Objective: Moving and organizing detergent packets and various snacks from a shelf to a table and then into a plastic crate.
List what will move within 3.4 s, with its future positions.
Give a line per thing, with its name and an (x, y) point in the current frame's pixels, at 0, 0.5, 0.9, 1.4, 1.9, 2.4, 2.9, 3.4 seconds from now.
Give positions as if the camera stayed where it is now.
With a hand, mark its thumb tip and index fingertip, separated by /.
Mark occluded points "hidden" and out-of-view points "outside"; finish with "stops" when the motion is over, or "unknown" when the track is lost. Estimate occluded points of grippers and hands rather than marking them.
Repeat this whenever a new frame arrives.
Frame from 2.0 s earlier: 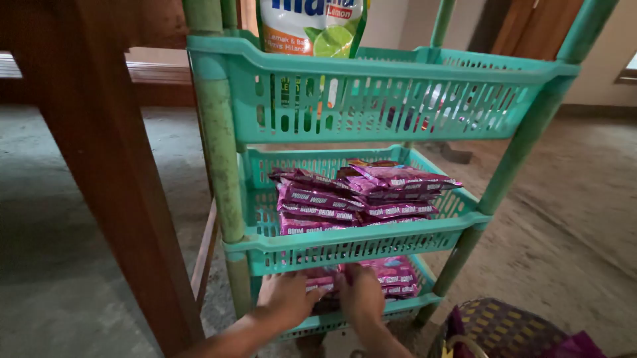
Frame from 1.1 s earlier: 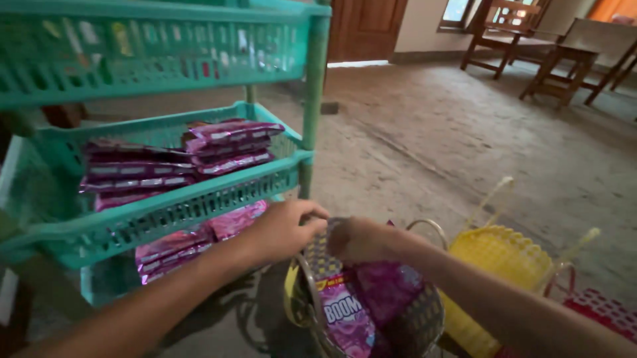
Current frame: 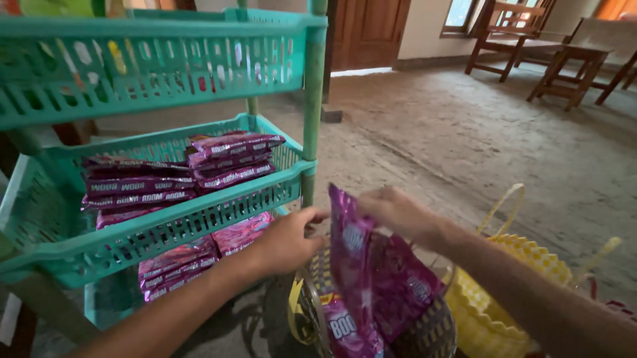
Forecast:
purple BOOM detergent packet: (352, 261) (359, 206) (354, 216) (301, 173) (247, 165) (267, 163) (291, 130) (298, 119)
left hand: (326, 241)/(325, 217) (337, 202)/(328, 178) (326, 200)/(306, 181) (306, 186)/(307, 170) (228, 144)/(236, 123) (249, 146)/(242, 109) (260, 145)/(256, 121) (265, 141)/(253, 136)
right hand: (361, 210)/(362, 226) (403, 128)/(386, 137) (386, 134)/(376, 143) (345, 65)/(327, 81) (298, 166)/(303, 144) (302, 157)/(321, 131) (327, 132)/(344, 105) (333, 116)/(354, 99)

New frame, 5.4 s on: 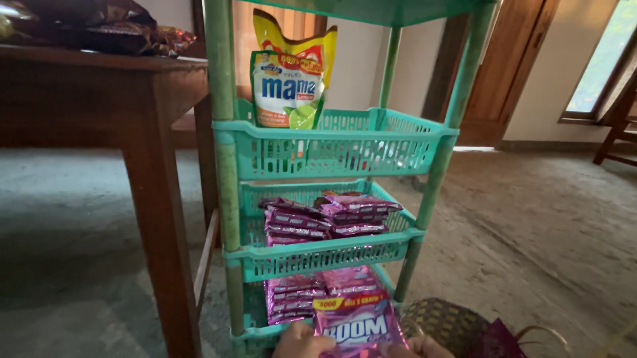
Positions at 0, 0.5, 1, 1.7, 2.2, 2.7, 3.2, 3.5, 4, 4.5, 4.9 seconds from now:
purple BOOM detergent packet: (356, 330) (350, 305) (348, 288) (360, 299) stops
purple BOOM detergent packet: (496, 342) (496, 342) (496, 342) (496, 342) (496, 342) outside outside (510, 291) (474, 255) (464, 266) (464, 266)
left hand: (324, 352)/(330, 340) (337, 306)/(340, 298) (345, 309)/(340, 288) (340, 309)/(350, 289) (457, 309)/(448, 304) (510, 351)/(498, 344) outside/(490, 331) (513, 334)/(492, 291) (434, 233)/(429, 226) (427, 237)/(409, 199) (429, 243)/(413, 202)

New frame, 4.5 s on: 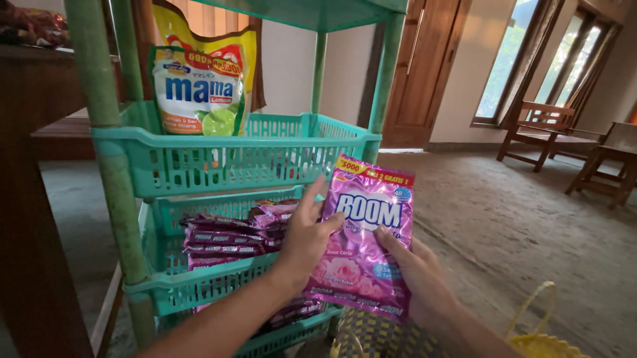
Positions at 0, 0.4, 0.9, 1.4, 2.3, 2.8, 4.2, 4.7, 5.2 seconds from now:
purple BOOM detergent packet: (364, 239) (364, 241) (365, 241) (391, 194) (306, 206) (325, 211) (393, 225) (334, 308) (266, 320)
left hand: (342, 215)/(327, 180) (345, 221)/(332, 182) (339, 220)/(336, 188) (355, 210)/(343, 192) (303, 203)/(297, 187) (304, 214)/(293, 192) (374, 250)/(358, 226) (312, 317)/(310, 317) (242, 328)/(230, 327)
right hand: (384, 232)/(372, 237) (385, 231)/(376, 237) (378, 231)/(370, 230) (407, 188)/(400, 185) (329, 206)/(321, 192) (381, 197)/(381, 192) unknown

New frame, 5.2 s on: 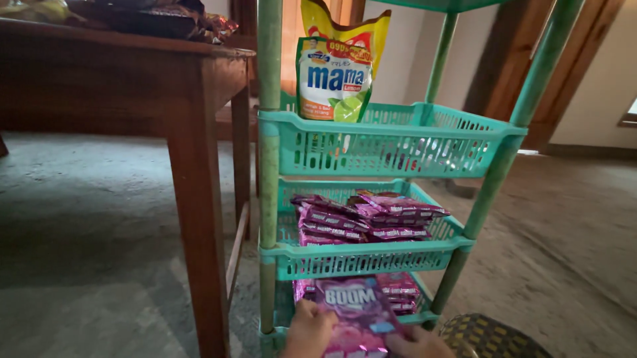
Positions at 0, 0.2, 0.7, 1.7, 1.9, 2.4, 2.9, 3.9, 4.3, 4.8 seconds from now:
purple BOOM detergent packet: (355, 314) (338, 300) (328, 290) (334, 300) stops
purple BOOM detergent packet: hidden hidden hidden outside outside outside outside (588, 310) (594, 288) (576, 281)
left hand: (332, 316)/(320, 313) (321, 306)/(317, 295) (315, 293)/(307, 273) (486, 309)/(477, 306) (530, 324)/(515, 327) outside outside (504, 247)/(517, 252) (503, 237)/(485, 226) (507, 256)/(491, 220)
right hand: (391, 343)/(385, 332) (366, 313)/(363, 309) (344, 291)/(348, 282) (494, 333)/(497, 334) outside outside outside (573, 282)/(572, 267) (565, 266)/(539, 265) (584, 257)/(583, 251)

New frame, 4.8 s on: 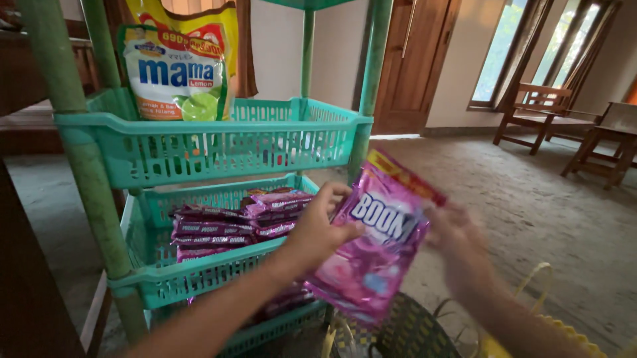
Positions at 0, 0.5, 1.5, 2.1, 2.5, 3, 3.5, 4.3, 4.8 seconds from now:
purple BOOM detergent packet: (374, 239) (358, 299) (385, 273) (392, 246) (352, 266) (318, 217) (323, 273) (298, 276) (282, 278)
left hand: (362, 226)/(350, 196) (349, 281)/(353, 253) (359, 259)/(339, 236) (333, 260)/(315, 248) (367, 247)/(360, 230) (301, 187)/(304, 189) (333, 228)/(349, 193) (312, 236)/(323, 220) (294, 234)/(296, 220)
right hand: (421, 216)/(425, 211) (388, 260)/(382, 240) (409, 200)/(416, 197) (400, 175)/(411, 169) (363, 190)/(370, 178) (354, 234)/(374, 198) (358, 263)/(351, 214) (354, 259)/(350, 231) (341, 263)/(336, 232)

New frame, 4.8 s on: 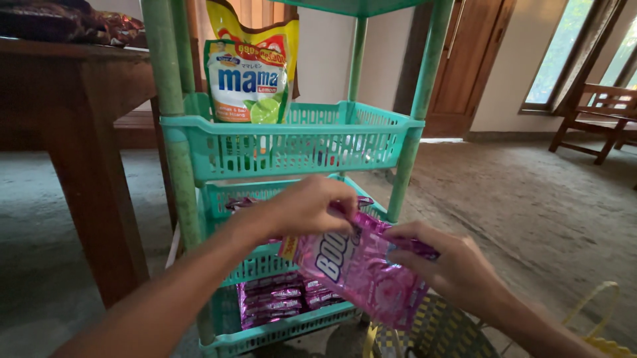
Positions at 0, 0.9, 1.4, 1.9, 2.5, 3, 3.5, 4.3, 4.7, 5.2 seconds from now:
purple BOOM detergent packet: (360, 266) (396, 196) (392, 148) (377, 85) (369, 214) (350, 230) (337, 190) (338, 175) (339, 176) (342, 194)
left hand: (348, 231)/(349, 218) (334, 154)/(317, 142) (373, 151)/(381, 148) (350, 84)/(361, 78) (349, 224)/(349, 225) (338, 244)/(350, 231) (337, 209)/(340, 203) (328, 190)/(333, 183) (323, 193)/(328, 180) (370, 282)/(401, 268)
right hand: (393, 261)/(387, 231) (440, 210)/(447, 197) (439, 182)/(446, 179) (427, 151)/(437, 147) (411, 243)/(406, 232) (405, 260)/(403, 251) (383, 205)/(376, 198) (370, 191)/(362, 177) (368, 191)/(360, 174) (454, 242)/(452, 238)

